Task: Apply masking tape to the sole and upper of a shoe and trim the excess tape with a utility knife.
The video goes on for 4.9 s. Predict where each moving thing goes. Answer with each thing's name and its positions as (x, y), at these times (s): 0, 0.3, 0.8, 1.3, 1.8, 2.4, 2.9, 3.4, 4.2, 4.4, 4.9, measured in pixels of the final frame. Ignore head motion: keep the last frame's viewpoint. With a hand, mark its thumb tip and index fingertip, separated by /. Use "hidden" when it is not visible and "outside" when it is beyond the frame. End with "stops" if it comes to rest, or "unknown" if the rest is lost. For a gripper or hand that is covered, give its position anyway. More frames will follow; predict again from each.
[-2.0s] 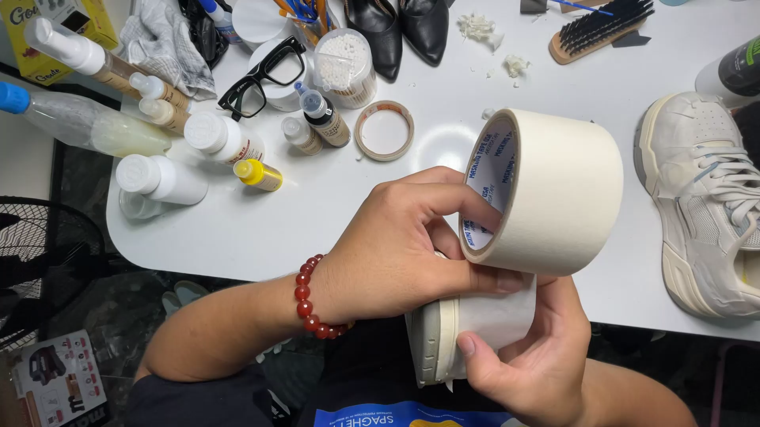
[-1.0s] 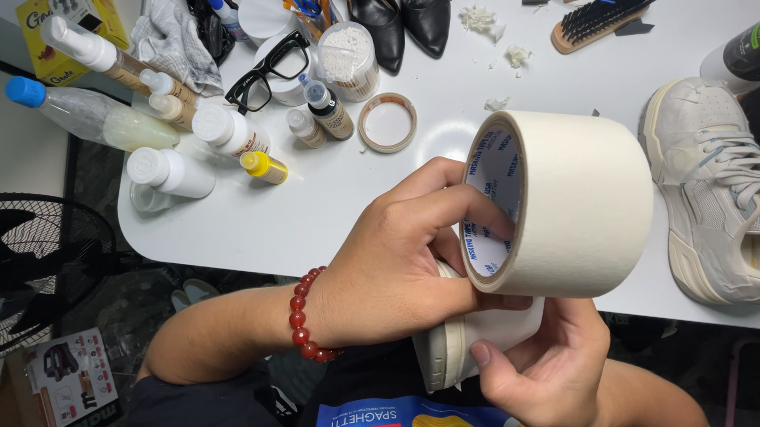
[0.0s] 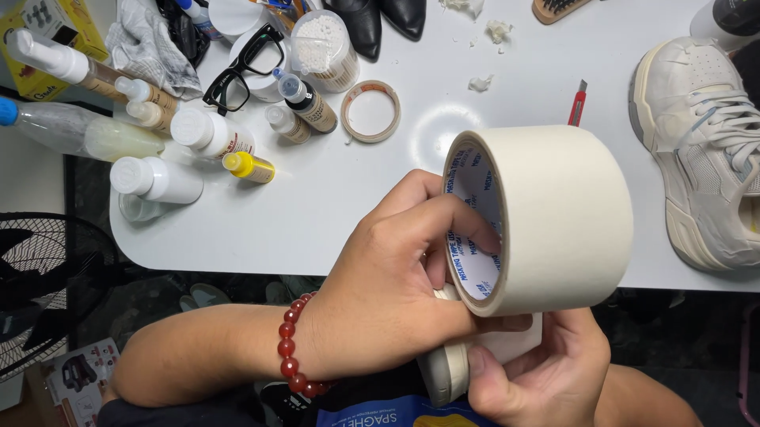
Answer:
wide cream masking tape roll: (539, 219) (532, 216) (512, 212) (507, 203) (482, 209) (476, 203) (477, 209) (482, 212) (482, 208) (472, 198) (503, 208)
white sneaker with grey sole: (475, 339) (476, 343) (467, 338) (457, 336) (442, 346) (426, 342) (426, 343) (421, 346) (434, 341) stops
left hand: (500, 318)/(491, 252) (514, 332)/(486, 252) (501, 319)/(472, 253) (486, 312)/(453, 259) (464, 311)/(433, 263) (465, 305)/(428, 265) (466, 311)/(434, 259) (462, 322)/(472, 261) (434, 315)/(441, 273) (443, 309)/(407, 267) (457, 317)/(424, 278)
right hand: (473, 350)/(506, 260) (479, 356)/(507, 266) (467, 361)/(484, 274) (465, 362)/(490, 260) (459, 351)/(518, 298) (448, 354)/(434, 366) outside/(439, 366) (441, 421)/(440, 366) (433, 398)/(445, 263) (432, 395)/(432, 282) (431, 404)/(447, 277)

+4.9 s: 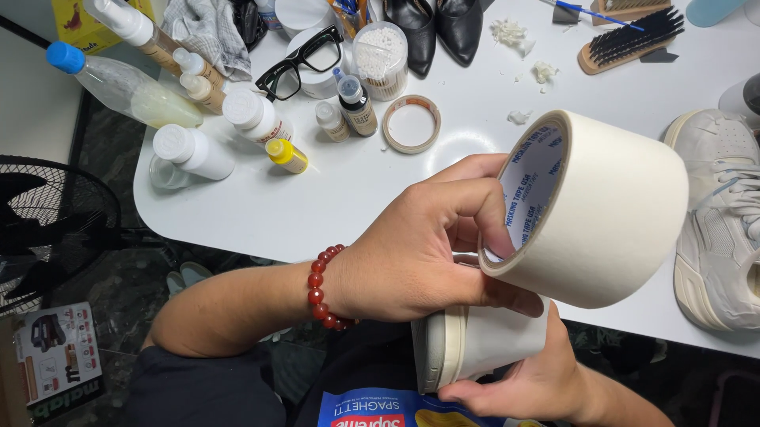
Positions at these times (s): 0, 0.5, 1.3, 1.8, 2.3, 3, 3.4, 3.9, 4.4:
wide cream masking tape roll: (584, 209) (548, 207) (551, 217) (542, 218) (544, 222) (519, 205) (645, 145) (537, 26) (540, 39)
white sneaker with grey sole: (479, 331) (474, 333) (481, 334) (479, 337) (478, 337) (479, 333) (516, 329) (497, 187) (497, 186)
left hand: (520, 303)/(493, 263) (513, 302)/(483, 258) (521, 302)/(499, 262) (519, 312)/(504, 260) (521, 314)/(518, 244) (507, 301)/(511, 226) (572, 293)/(530, 228) (517, 146)/(511, 103) (517, 155)/(523, 114)
right hand: (451, 396)/(486, 277) (451, 402)/(478, 284) (478, 383)/(497, 383) (478, 355)/(476, 372) (474, 365)/(477, 366) (526, 392)/(533, 238) (502, 396)/(512, 241) (473, 252)/(479, 154) (471, 251)/(477, 160)

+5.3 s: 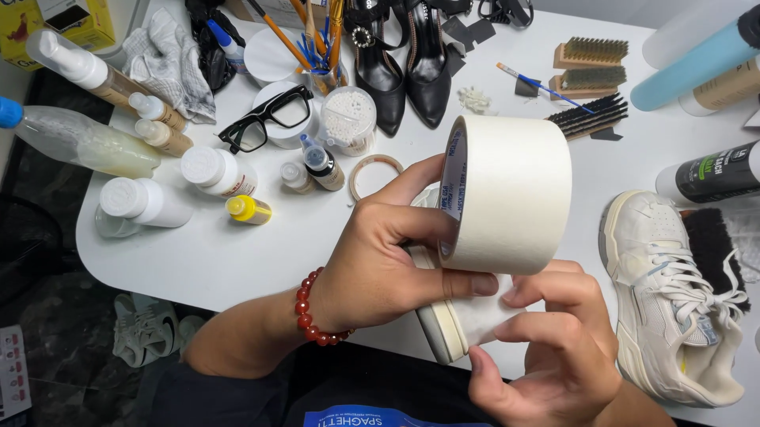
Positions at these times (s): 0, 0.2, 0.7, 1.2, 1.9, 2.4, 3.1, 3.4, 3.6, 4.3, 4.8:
wide cream masking tape roll: (506, 193) (508, 205) (517, 214) (524, 225) (531, 236) (510, 231) (502, 255) (505, 254) (508, 257) (530, 282) (539, 289)
white sneaker with grey sole: (465, 306) (466, 316) (476, 330) (473, 340) (481, 344) (478, 341) (476, 351) (477, 351) (477, 351) (475, 280) (481, 276)
left hand: (486, 290)/(482, 253) (488, 303)/(482, 264) (497, 313)/(484, 267) (487, 316)/(483, 274) (497, 324)/(492, 276) (502, 328)/(485, 275) (490, 341)/(482, 300) (493, 341)/(481, 298) (494, 343)/(486, 299) (490, 335)/(498, 299) (491, 331)/(503, 303)
right hand: (466, 344)/(503, 327) (464, 345)/(513, 327) (471, 362)/(552, 316) (472, 364)/(550, 306) (487, 378)/(560, 318) (482, 381)/(551, 322) (480, 392)/(534, 328) (481, 387)/(535, 326) (482, 388)/(539, 333) (490, 380)/(555, 287) (486, 384)/(524, 303)

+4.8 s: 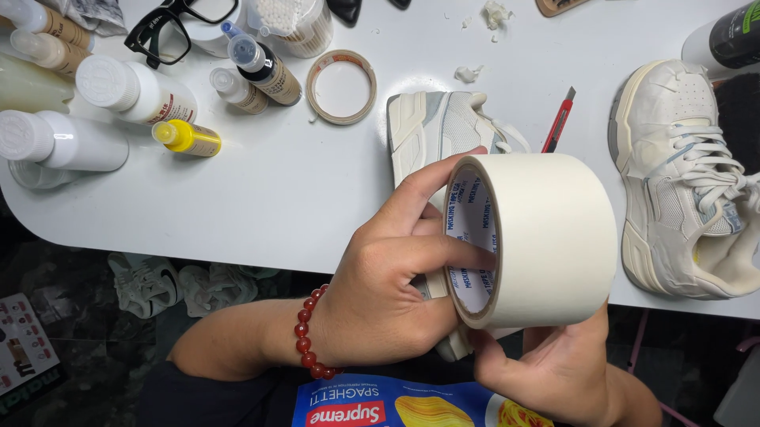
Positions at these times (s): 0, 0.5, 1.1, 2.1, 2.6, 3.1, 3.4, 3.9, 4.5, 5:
wide cream masking tape roll: (531, 240) (524, 232) (511, 214) (523, 218) (531, 237) (502, 222) (505, 221) (496, 218) (486, 229) (476, 181)
left hand: (474, 291)/(488, 260) (476, 287)/(482, 251) (483, 296)/(479, 237) (469, 292)/(478, 238) (476, 294)/(485, 247) (481, 301)/(458, 243) (482, 309)/(491, 249) (491, 303)/(456, 278) (501, 306)/(469, 251) (501, 269)/(486, 203)
right hand: (476, 338)/(515, 251) (427, 338)/(569, 296) (435, 337)/(566, 300) (480, 337)/(553, 245) (473, 321)/(493, 258) (434, 356)/(555, 279) (436, 354)/(559, 277) (430, 360)/(556, 286) (425, 362)/(511, 296) (435, 352)/(549, 271)

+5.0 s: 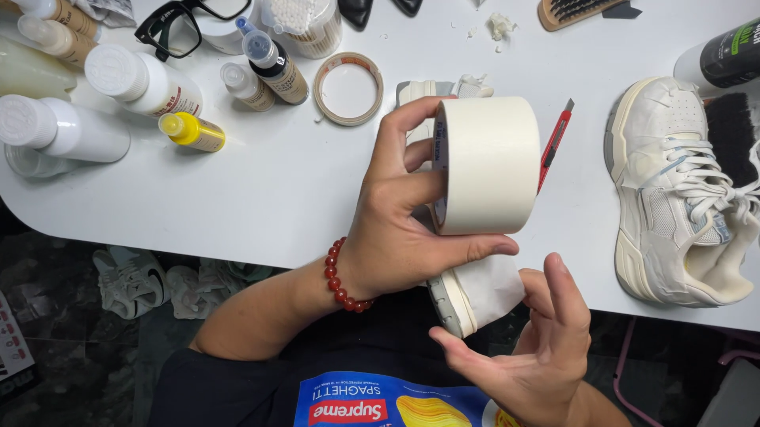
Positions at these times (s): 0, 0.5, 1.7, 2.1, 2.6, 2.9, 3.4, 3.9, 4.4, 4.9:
wide cream masking tape roll: (486, 166) (491, 165) (496, 180) (496, 175) (495, 182) (492, 182) (487, 184) (485, 184) (481, 181) (486, 177)
white sneaker with grey sole: (461, 213) (454, 205) (446, 154) stops
left hand: (508, 253)/(496, 188) (501, 255)/(487, 204) (495, 227)/(480, 201) (496, 243)/(486, 190) (481, 218)/(477, 157) (478, 220)/(477, 164) (474, 218)/(473, 163) (473, 220)/(472, 162) (471, 219)/(471, 152) (473, 215)/(474, 155)
right hand: (438, 335)/(554, 257) (454, 324)/(518, 250) (450, 283)/(497, 225) (449, 276)/(501, 214) (449, 276)/(485, 221) (450, 277)/(487, 220) (447, 270)/(484, 202) (447, 278)/(484, 200) (459, 270)/(487, 196) (441, 267)/(478, 196)

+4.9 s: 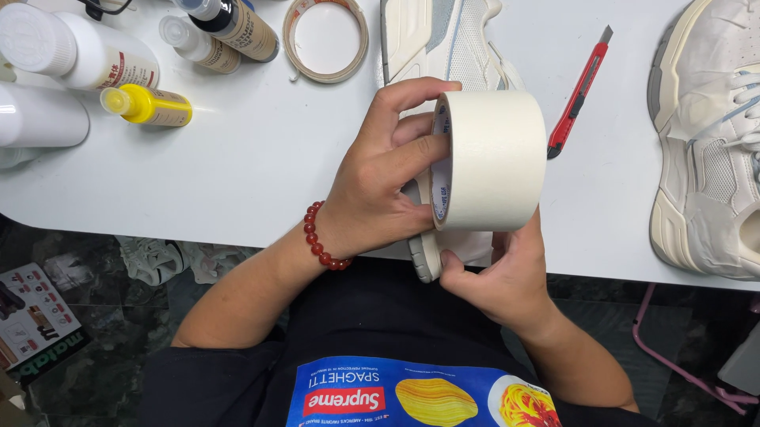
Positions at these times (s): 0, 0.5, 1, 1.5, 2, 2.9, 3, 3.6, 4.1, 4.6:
wide cream masking tape roll: (489, 160) (488, 164) (492, 172) (488, 166) (483, 162) (465, 137) (469, 135) (474, 133) (468, 128) (469, 125)
left hand: (475, 205)/(474, 135) (471, 207)/(469, 150) (472, 215)/(471, 155) (469, 205)/(459, 176) (452, 207)/(458, 186) (468, 203)/(475, 171) (466, 196)/(475, 171) (475, 205)/(481, 154) (472, 208)/(477, 139) (472, 207)/(478, 134)
right hand: (442, 256)/(484, 177) (441, 244)/(469, 177) (444, 253)/(450, 204) (438, 252)/(466, 194) (437, 240)/(469, 180) (431, 238)/(459, 170) (431, 239)/(456, 176) (435, 241)/(454, 182) (436, 239)/(453, 179) (436, 232)/(454, 179)

